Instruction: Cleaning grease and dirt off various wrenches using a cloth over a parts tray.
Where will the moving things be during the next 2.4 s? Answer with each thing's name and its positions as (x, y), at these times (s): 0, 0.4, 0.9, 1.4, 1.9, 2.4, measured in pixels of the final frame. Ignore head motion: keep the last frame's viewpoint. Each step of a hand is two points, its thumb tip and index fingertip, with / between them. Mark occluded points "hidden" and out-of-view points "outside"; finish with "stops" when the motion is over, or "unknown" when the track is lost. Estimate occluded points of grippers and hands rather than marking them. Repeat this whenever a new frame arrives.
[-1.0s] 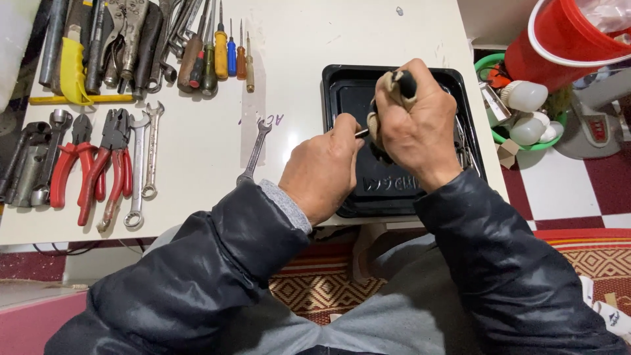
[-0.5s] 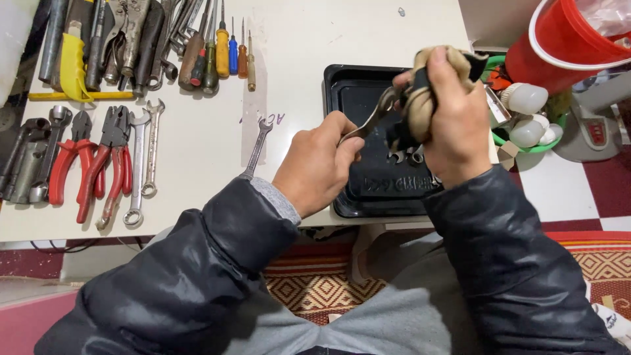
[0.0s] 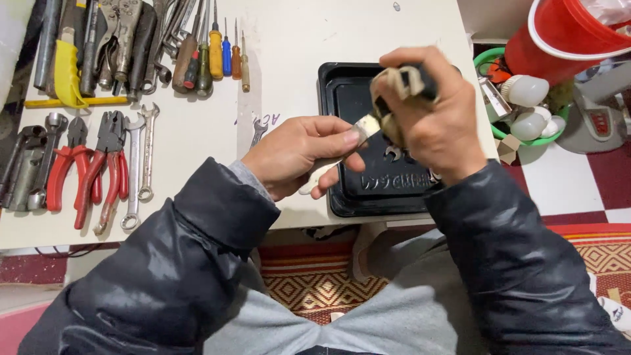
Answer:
flat silver open-end wrench: (361, 130) (369, 118) (302, 71) (357, 109) (357, 118) (365, 112)
beige and black cloth: (400, 97) (435, 120) (409, 116) (367, 107) (392, 91) (462, 55)
left hand: (358, 137)/(364, 145) (255, 62)/(362, 118) (328, 87)/(352, 97) (334, 90)/(355, 146) (340, 89)/(351, 160) (358, 111)/(348, 153)
right hand: (378, 82)/(386, 67) (408, 108)/(413, 87) (397, 98)/(404, 75) (350, 100)/(360, 86) (369, 82)/(402, 57) (447, 32)/(467, 32)

